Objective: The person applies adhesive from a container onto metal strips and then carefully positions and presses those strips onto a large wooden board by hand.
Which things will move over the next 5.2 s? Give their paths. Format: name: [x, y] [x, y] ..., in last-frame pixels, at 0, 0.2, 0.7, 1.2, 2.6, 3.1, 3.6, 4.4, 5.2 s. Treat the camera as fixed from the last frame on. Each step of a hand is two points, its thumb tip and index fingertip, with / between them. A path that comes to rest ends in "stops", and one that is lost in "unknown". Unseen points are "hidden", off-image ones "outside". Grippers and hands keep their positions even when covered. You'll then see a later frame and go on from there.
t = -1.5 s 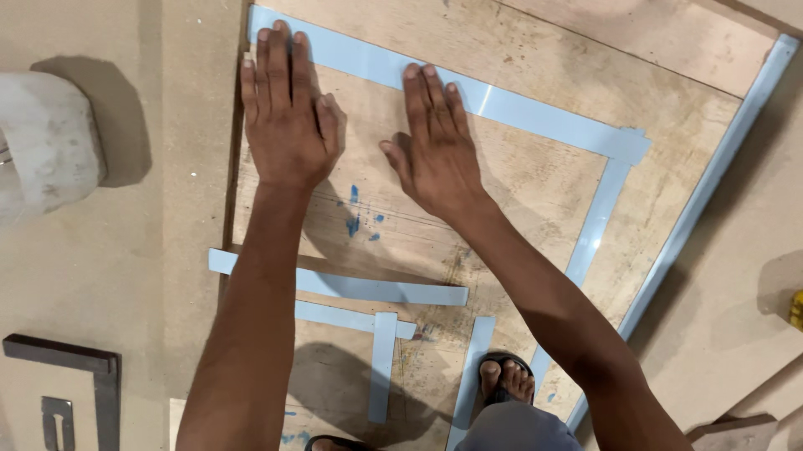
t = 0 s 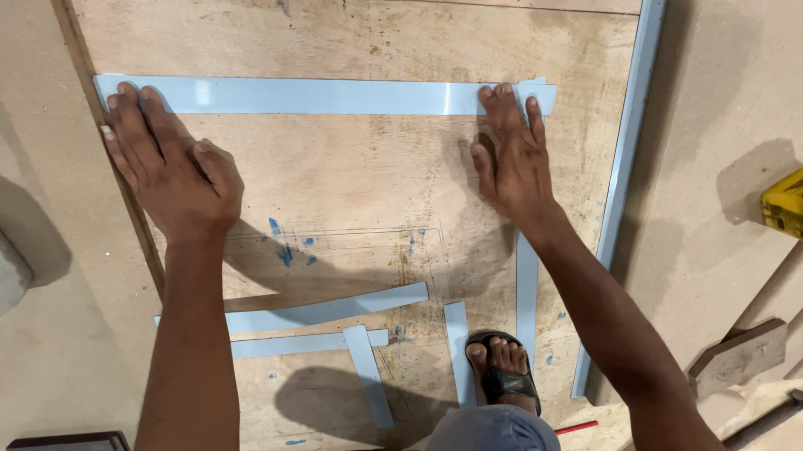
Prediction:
left hand: [199, 146]/[145, 94] [199, 145]/[145, 94] [198, 144]/[146, 93] [197, 142]/[145, 88] [485, 166]/[507, 120] [472, 157]/[460, 111] [344, 156]/[319, 113] [133, 129]/[88, 98] [135, 124]/[91, 84]
right hand: [478, 141]/[502, 92] [499, 143]/[509, 94] [538, 144]/[565, 94] [544, 149]/[567, 98] [531, 152]/[537, 112] [521, 151]/[533, 112] [494, 147]/[503, 107] [480, 136]/[509, 92] [485, 137]/[510, 93]

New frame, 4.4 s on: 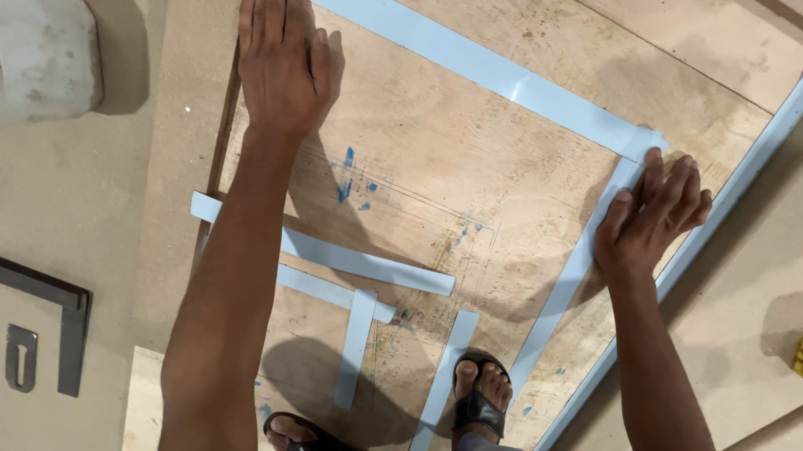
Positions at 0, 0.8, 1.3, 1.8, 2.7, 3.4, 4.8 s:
left hand: [320, 32]/outside [323, 28]/outside [321, 22]/outside [322, 26]/outside [321, 13]/outside [612, 179]/[628, 130] [366, 57]/[363, 3]
right hand: [623, 190]/[679, 161] [629, 193]/[682, 164] [631, 192]/[686, 166] [630, 185]/[664, 150] [634, 169]/[674, 135] [631, 182]/[650, 144] [593, 168]/[642, 137]

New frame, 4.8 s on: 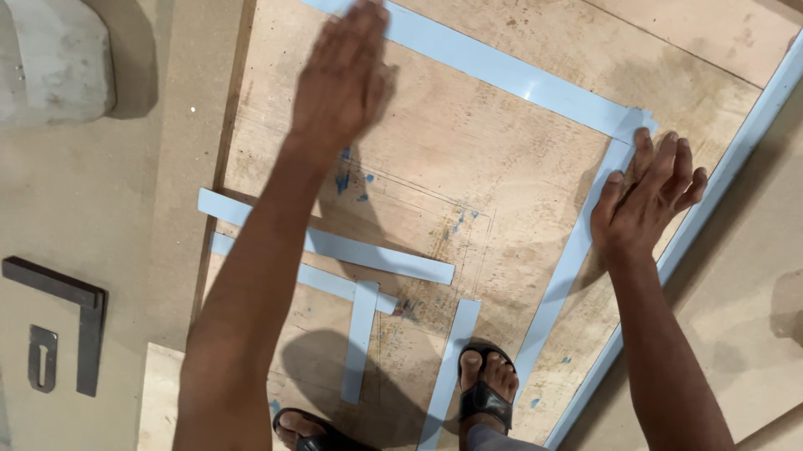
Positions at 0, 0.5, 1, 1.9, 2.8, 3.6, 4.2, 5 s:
light blue metal strip with shiny silver back: [445, 378] [445, 378] [445, 378] [445, 378] [445, 378] [445, 378] [461, 374] [467, 365]
left hand: [383, 63]/[379, 10] [314, 10]/outside unknown
right hand: [616, 171]/[668, 138] [617, 164]/[671, 133] [615, 170]/[666, 140] [637, 181]/[681, 148] [658, 196]/[724, 170] outside outside outside/[577, 444]

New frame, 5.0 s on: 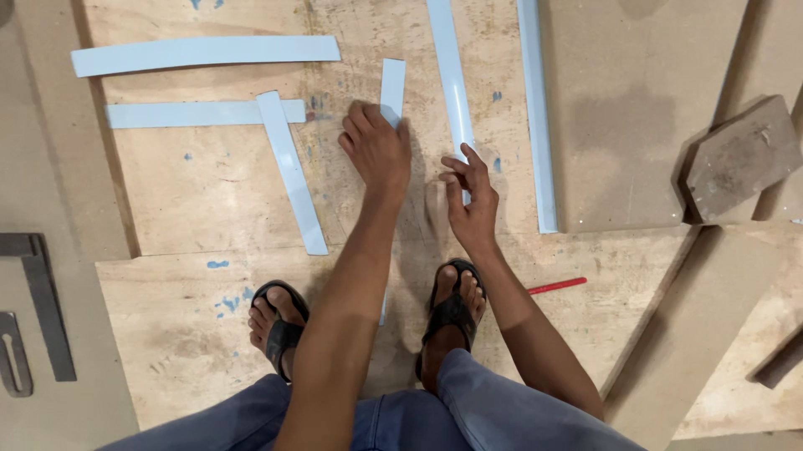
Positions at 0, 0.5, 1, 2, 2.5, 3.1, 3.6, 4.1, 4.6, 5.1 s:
light blue metal strip with shiny silver back: [388, 190] [392, 181] [418, 114] [574, 22] stops
left hand: [406, 128]/[376, 110] [413, 110]/[378, 103] [429, 50]/[422, 57] [566, 29]/outside [569, 32]/outside [568, 52]/[576, 1] [572, 50]/[586, 2] [573, 52]/[586, 4] [578, 56]/outside [584, 48]/outside
right hand: [452, 180]/[465, 149] [438, 194]/[450, 162] [421, 203]/[476, 153] outside outside outside outside outside outside [607, 1]/outside

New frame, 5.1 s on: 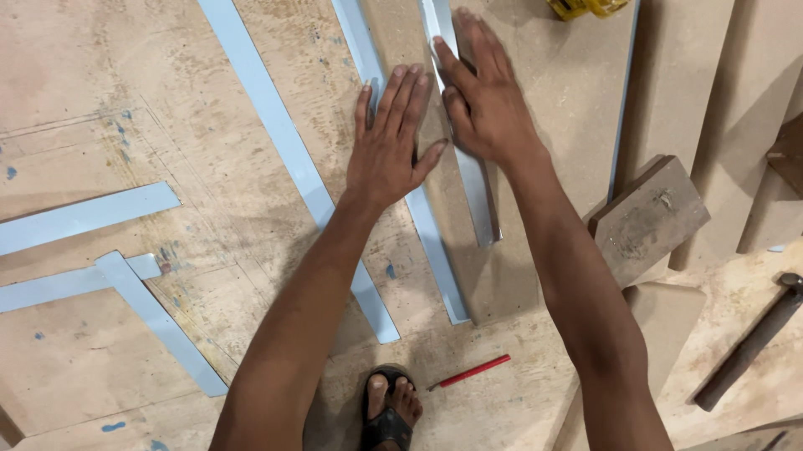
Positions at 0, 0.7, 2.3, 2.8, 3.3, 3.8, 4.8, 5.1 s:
left hand: [444, 142]/[423, 79] [428, 140]/[436, 92] [421, 130]/[431, 85] [417, 131]/[428, 87] [420, 133]/[425, 90] [420, 131]/[420, 97] [420, 143]/[428, 97] [417, 140]/[428, 95]
right hand: [453, 93]/[435, 43] [464, 158]/[452, 108] [576, 17]/outside [498, 195]/[480, 164] [487, 230]/[470, 199] [492, 273]/[481, 240] unknown

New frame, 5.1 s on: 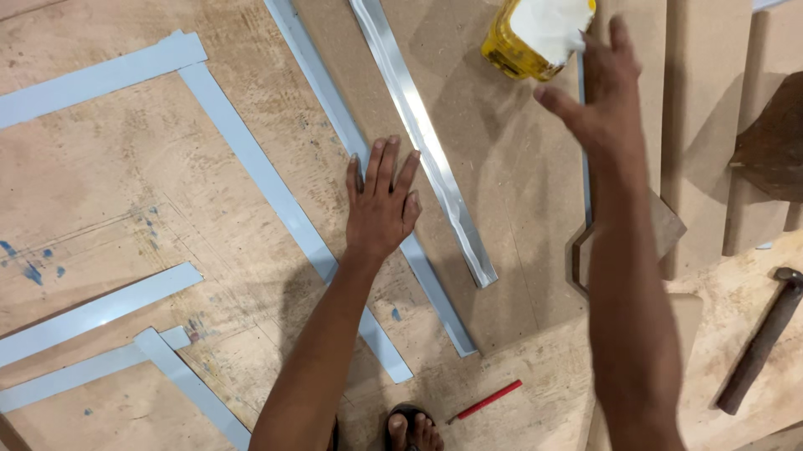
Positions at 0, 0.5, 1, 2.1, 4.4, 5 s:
light blue metal strip with shiny silver back: [422, 135] [422, 135] [422, 135] [422, 135] [422, 135] [462, 176]
right hand: [532, 101]/[574, 33] [457, 111]/[437, 67] [392, 12]/outside [453, 157]/[431, 124] [546, 306]/[536, 278] [497, 284]/[534, 254]

